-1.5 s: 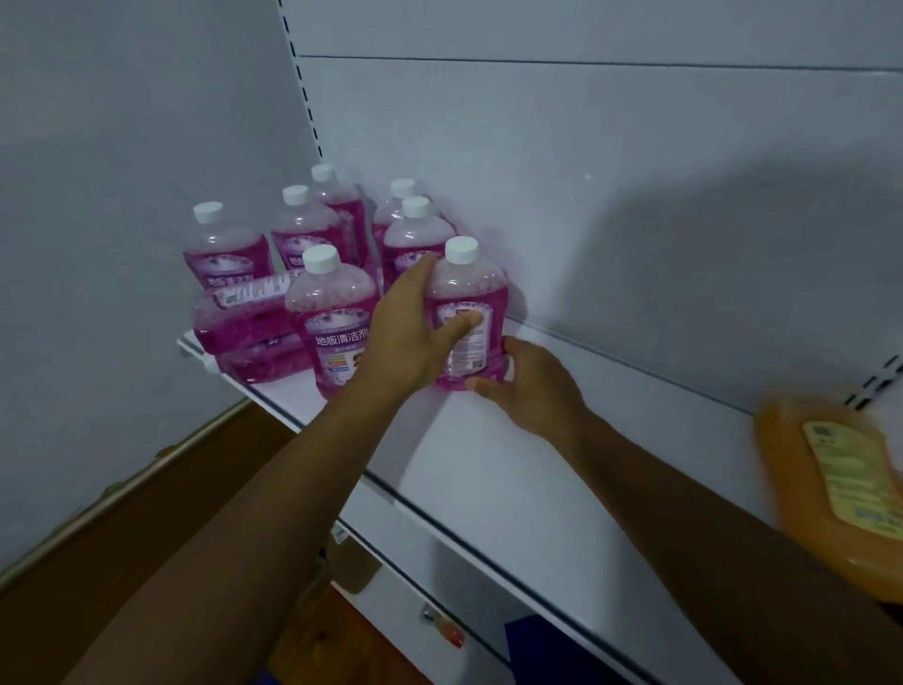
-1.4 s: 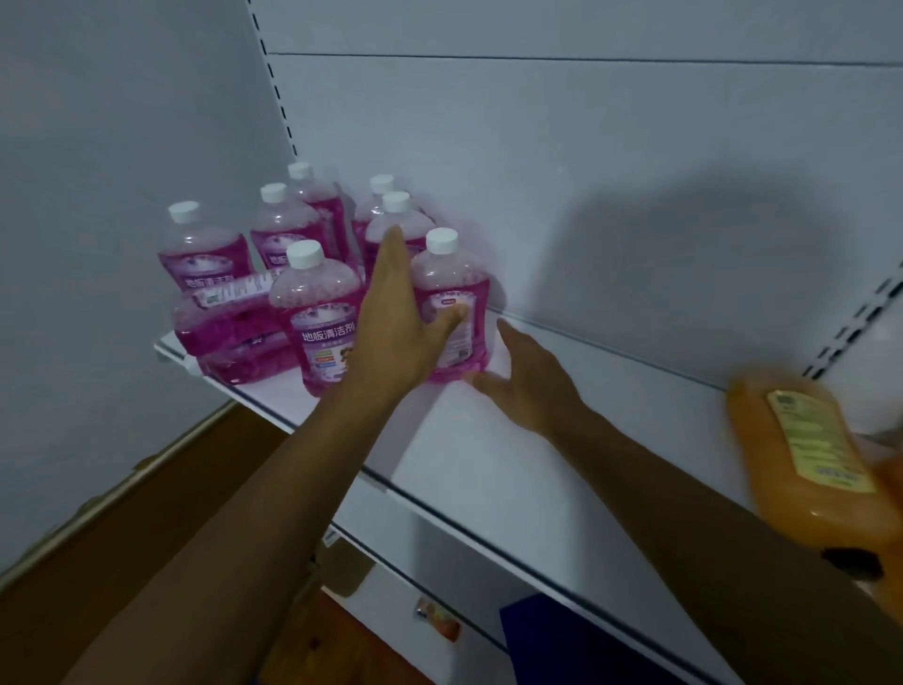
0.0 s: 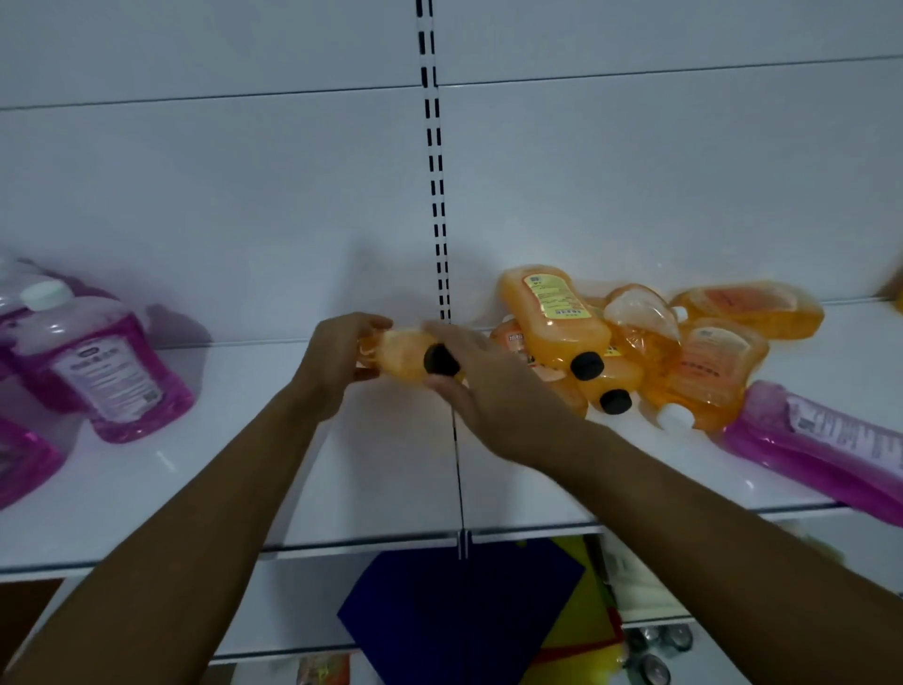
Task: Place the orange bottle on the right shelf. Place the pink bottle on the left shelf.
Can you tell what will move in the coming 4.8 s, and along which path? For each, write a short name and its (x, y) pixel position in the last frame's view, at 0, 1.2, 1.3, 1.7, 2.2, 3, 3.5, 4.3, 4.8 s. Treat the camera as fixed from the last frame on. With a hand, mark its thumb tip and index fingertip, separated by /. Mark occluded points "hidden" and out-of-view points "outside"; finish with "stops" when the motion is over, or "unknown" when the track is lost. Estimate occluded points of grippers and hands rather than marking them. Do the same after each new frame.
orange bottle with black cap: (409, 356) outside outside outside outside outside stops
pink bottle with white cap: (825, 449) (825, 449) (825, 449) (825, 449) (825, 449) (832, 458) (860, 465) (700, 435) (159, 419)
left hand: (374, 328)/(394, 322) outside outside outside outside (774, 408)/(775, 366) (806, 474)/(804, 397) (656, 466)/(588, 400) (200, 446)/(156, 406)
right hand: (423, 372)/(421, 319) outside outside outside outside (848, 409)/(801, 381) (858, 412)/(823, 404) (651, 404)/(607, 334) (169, 408)/(171, 338)

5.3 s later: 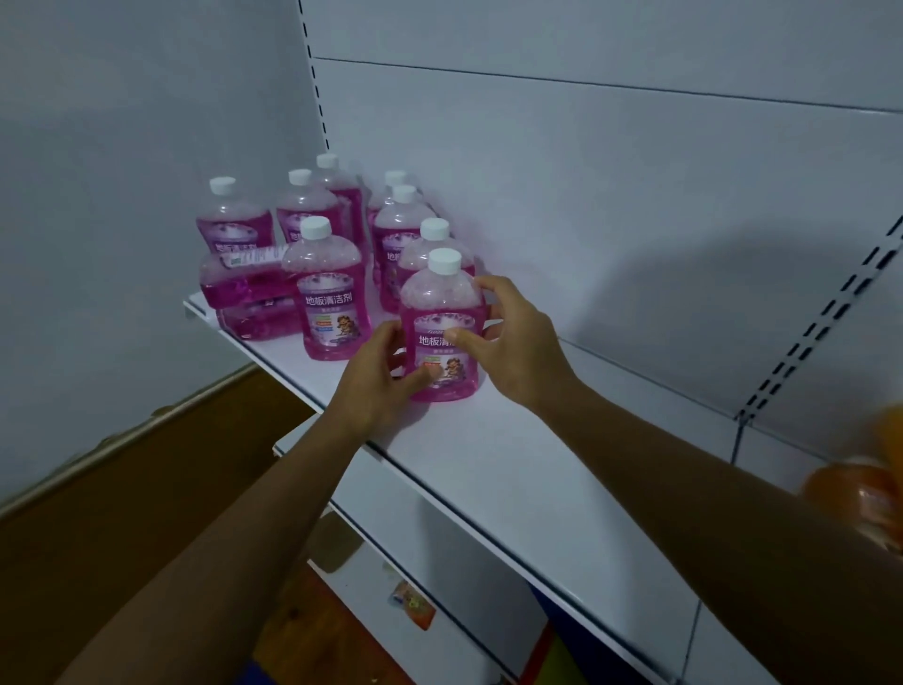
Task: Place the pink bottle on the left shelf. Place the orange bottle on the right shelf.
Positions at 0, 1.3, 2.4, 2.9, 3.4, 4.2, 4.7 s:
pink bottle with white cap: (442, 329) (418, 329) stops
left hand: (440, 368)/(422, 329) outside unknown
right hand: (442, 328)/(470, 282) outside unknown

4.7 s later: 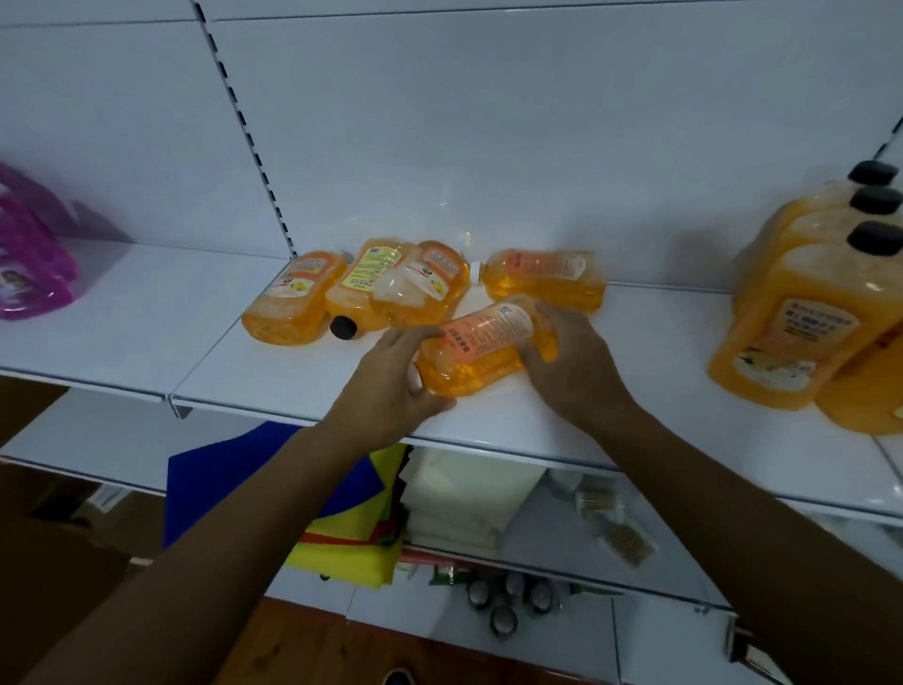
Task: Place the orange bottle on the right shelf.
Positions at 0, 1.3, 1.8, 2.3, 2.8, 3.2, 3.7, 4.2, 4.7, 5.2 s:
orange bottle with white cap: (483, 346) outside outside outside outside outside stops
left hand: (458, 399)/(443, 326) outside outside outside outside outside outside outside (563, 564)/(480, 458) (430, 356)/(390, 315)
right hand: (519, 334)/(530, 301) outside outside outside outside outside outside outside (623, 523)/(631, 431) (476, 324)/(501, 300)

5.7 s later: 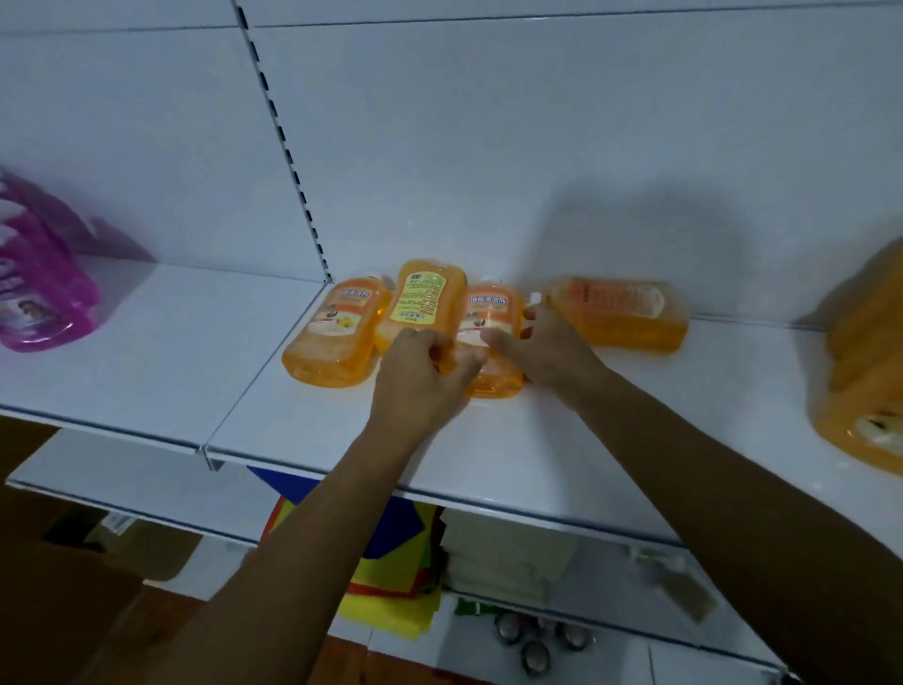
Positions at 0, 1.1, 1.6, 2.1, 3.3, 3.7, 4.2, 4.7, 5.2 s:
orange bottle with white cap: (488, 339) outside outside outside outside outside stops
left hand: (481, 347)/(455, 347) outside outside outside outside outside outside outside (594, 573)/(494, 488)
right hand: (481, 328)/(500, 320) outside outside unknown

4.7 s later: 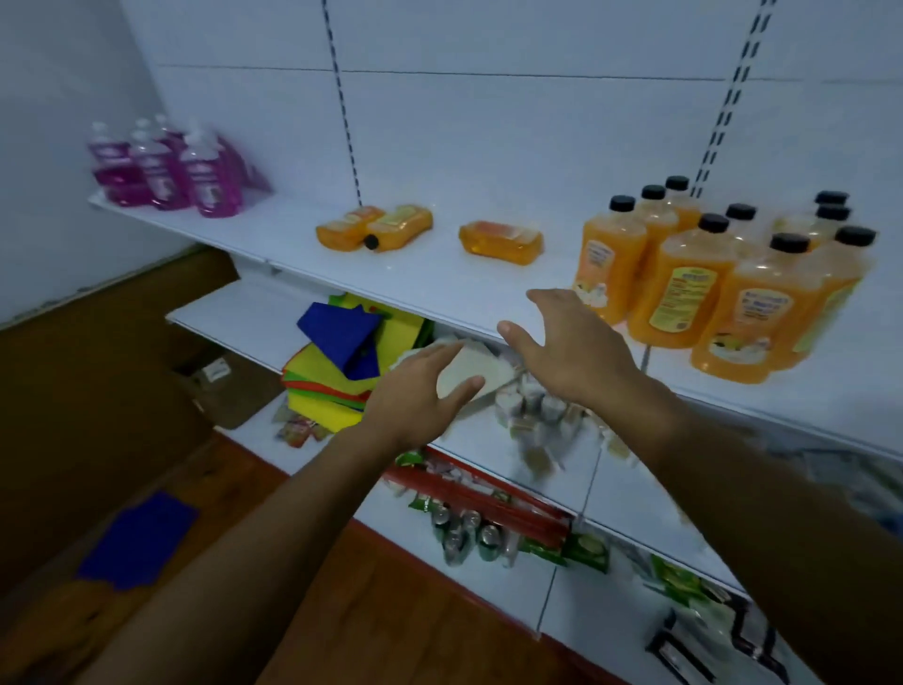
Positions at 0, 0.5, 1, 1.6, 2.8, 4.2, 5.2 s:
orange bottle with black cap: (398, 226) (398, 226) (398, 226) (395, 225) (619, 292) stops
orange bottle with white cap: (501, 240) (501, 240) (501, 240) (501, 240) (501, 240) (501, 240) (475, 248)
left hand: (483, 375)/(461, 336) (383, 279)/(363, 256) (381, 244)/(372, 214) (383, 230)/(379, 209) (610, 262)/(620, 232) (403, 231)/(408, 216) (450, 246)/(454, 228)
right hand: (500, 316)/(527, 283) (414, 250)/(432, 227) (401, 248)/(413, 214) (386, 245)/(396, 210) (623, 264)/(668, 250) (437, 268)/(482, 252) (479, 262)/(505, 237)

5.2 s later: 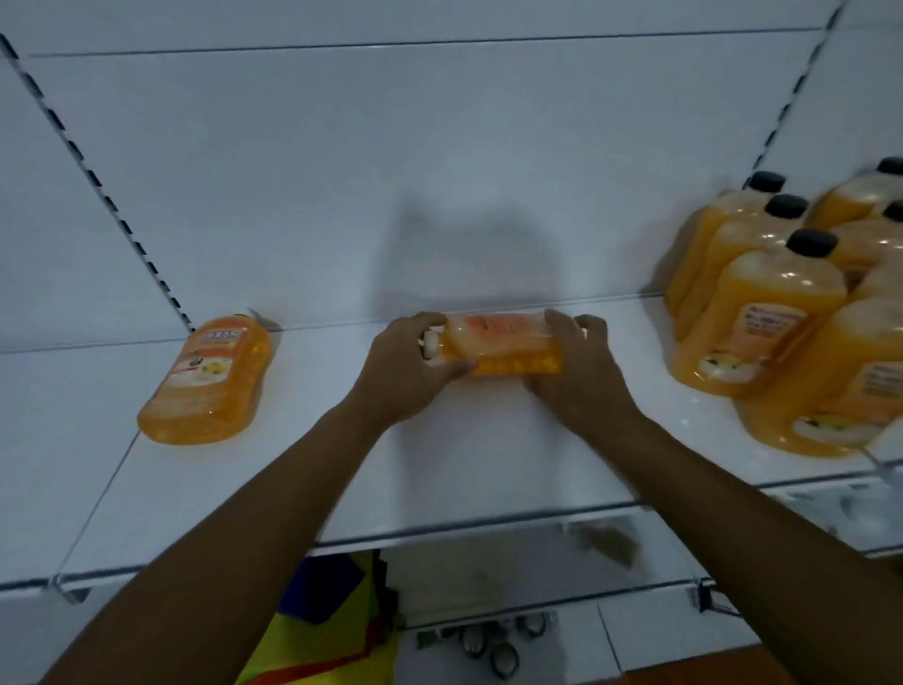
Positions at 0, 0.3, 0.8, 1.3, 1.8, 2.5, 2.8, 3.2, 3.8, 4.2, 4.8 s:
orange bottle with white cap: (498, 343) (579, 418) outside outside outside outside outside outside hidden hidden hidden
orange bottle with white cap: (207, 379) (207, 379) (207, 379) (207, 379) (207, 379) (207, 379) (207, 379) (207, 379) (207, 379) (207, 379) (232, 377)
left hand: (477, 363)/(451, 322) (553, 365)/(527, 308) outside outside outside outside outside outside outside (393, 548)/(305, 495) (189, 379)/(168, 389)
right hand: (529, 368)/(546, 314) (581, 463)/(617, 410) outside outside outside outside outside outside outside/(739, 609) (418, 541)/(411, 444) (222, 318)/(275, 315)

